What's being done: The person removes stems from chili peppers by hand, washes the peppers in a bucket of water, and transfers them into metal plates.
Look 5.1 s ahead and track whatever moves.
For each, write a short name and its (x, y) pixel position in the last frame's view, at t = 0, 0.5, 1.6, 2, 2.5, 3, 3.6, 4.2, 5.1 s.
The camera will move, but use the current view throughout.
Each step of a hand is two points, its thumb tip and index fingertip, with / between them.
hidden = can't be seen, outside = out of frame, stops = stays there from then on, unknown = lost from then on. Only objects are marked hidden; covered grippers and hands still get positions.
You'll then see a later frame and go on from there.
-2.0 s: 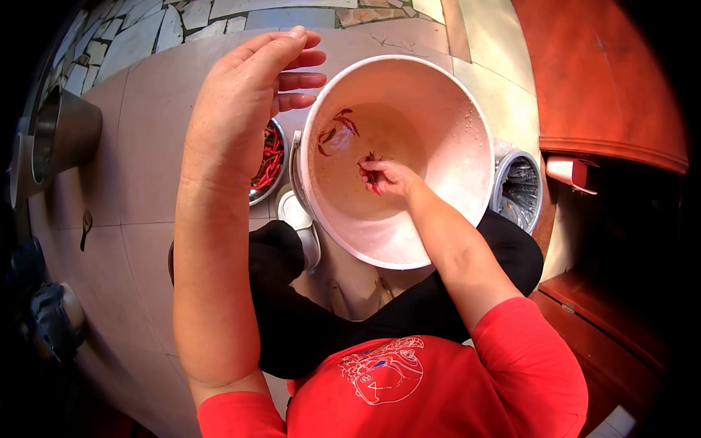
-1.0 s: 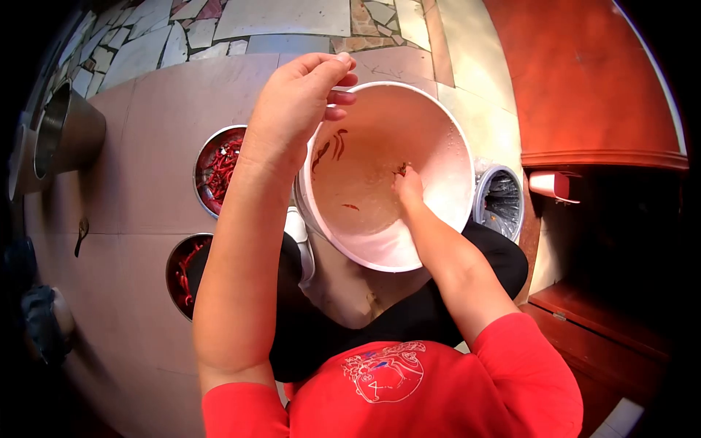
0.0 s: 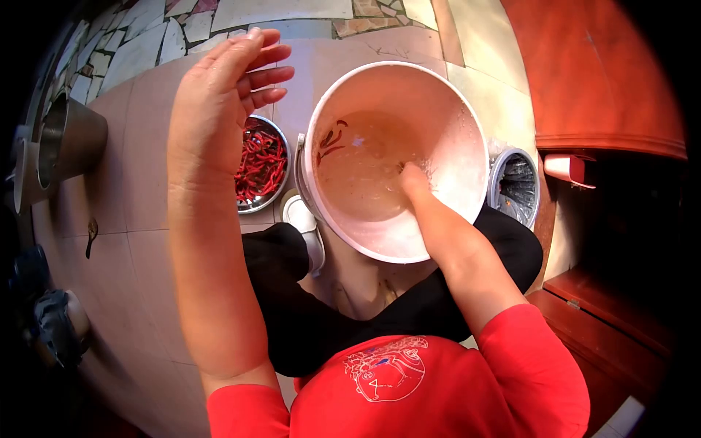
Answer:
bunch of plump red chili peppers: (402, 168) (447, 127) (455, 132) (438, 128) (407, 115) (295, 76) (309, 79) (317, 81) (315, 81)
bunch of thin red chili peppers: (330, 141) (330, 141) (330, 141) (330, 141) (330, 141) (330, 141) (348, 155) (367, 169) (363, 172)
left hand: (251, 33)/(275, 36) (378, 101)/(406, 114) (410, 112)/(445, 98) (389, 97)/(441, 84) (360, 70)/(415, 71) (258, 40)/(298, 44) (272, 41)/(316, 45) (284, 40)/(326, 47) (283, 41)/(324, 46)
right hand: (389, 178)/(391, 172) (442, 133)/(428, 109) (497, 149)/(455, 105) (553, 177)/(520, 100) (414, 134)/(414, 119) (359, 136)/(350, 114) (321, 138)/(319, 137) (358, 156)/(364, 163) (348, 162)/(343, 167)

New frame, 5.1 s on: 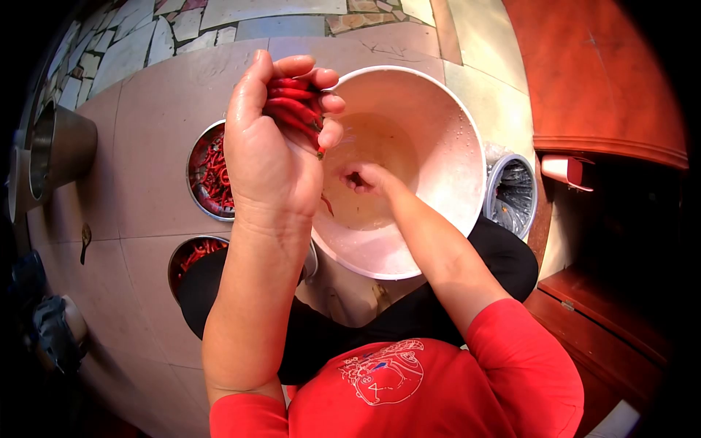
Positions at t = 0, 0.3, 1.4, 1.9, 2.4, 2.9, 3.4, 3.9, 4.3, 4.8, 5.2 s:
bunch of plump red chili peppers: (294, 106) (293, 106) (289, 104) (296, 97) (297, 101) (318, 108) (408, 179) (434, 173) (426, 149) (425, 137) (437, 149)
bunch of thin red chili peppers: (355, 180) (356, 176) (361, 163) (419, 133) (433, 175) (453, 170) (500, 171) (464, 175) (455, 145) (451, 126) (468, 137)
right hand: (340, 169)/(334, 174) (312, 185)/(315, 190) (351, 164)/(352, 161) (420, 114)/(403, 117) (450, 145)/(419, 131) (467, 151)/(433, 122) (505, 161)/(484, 131) (548, 221)/(511, 138) (575, 142)/(523, 81) (472, 169)/(474, 145) (497, 154)/(503, 138)

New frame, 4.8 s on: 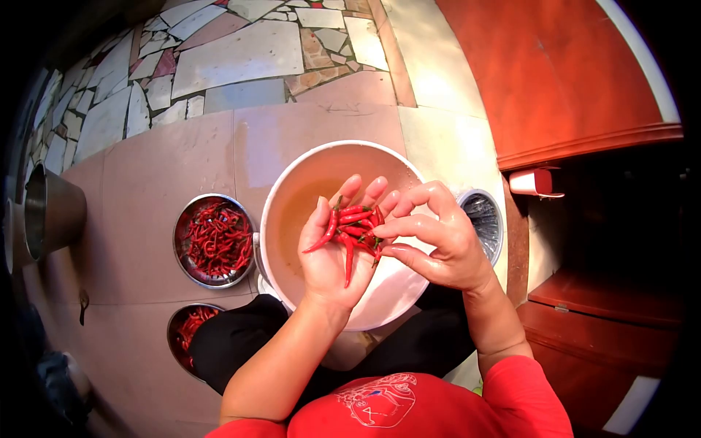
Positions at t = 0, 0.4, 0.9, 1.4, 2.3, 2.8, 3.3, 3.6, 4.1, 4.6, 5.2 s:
bunch of plump red chili peppers: (353, 224) (365, 231) (366, 230) (363, 231) (363, 235) (370, 241) (365, 235) (363, 241) (361, 230) (267, 236) (196, 252)
bunch of thin red chili peppers: (350, 235) (362, 241) (362, 241) (359, 242) (365, 246) (375, 258) (371, 257) (369, 256) hidden hidden hidden
small red chili pepper: hidden hidden (384, 238) (411, 228) (402, 222) (398, 214) (395, 216) (379, 209) (394, 214) (420, 185) (400, 212)
left hand: (318, 197)/(357, 178) (339, 204)/(375, 185) (337, 202)/(372, 177) (331, 200)/(366, 179) (327, 199)/(374, 193) (390, 217)/(396, 217) (393, 224)/(390, 217) (371, 210)/(378, 210) (383, 215)/(389, 223) (237, 185)/(263, 188) (174, 235)/(188, 235)
right hand: (392, 247)/(387, 231) (413, 230)/(415, 217) (403, 243)/(402, 231) (419, 242)/(417, 230) (405, 225)/(395, 213) (415, 211)/(404, 204) (407, 218)/(409, 210) (481, 185)/(479, 179) (407, 220)/(399, 201) (429, 184)/(423, 176) (410, 207)/(407, 195)

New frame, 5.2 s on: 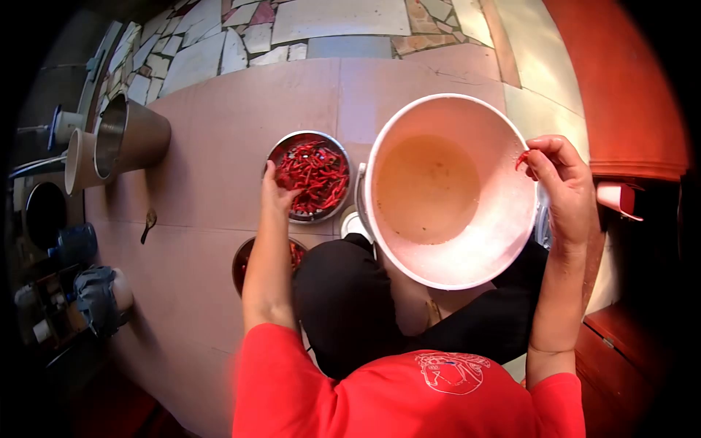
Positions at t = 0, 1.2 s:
left hand: (268, 161)/(281, 164) (264, 296)/(251, 285)
right hand: (530, 156)/(528, 145) (382, 261)/(361, 228)

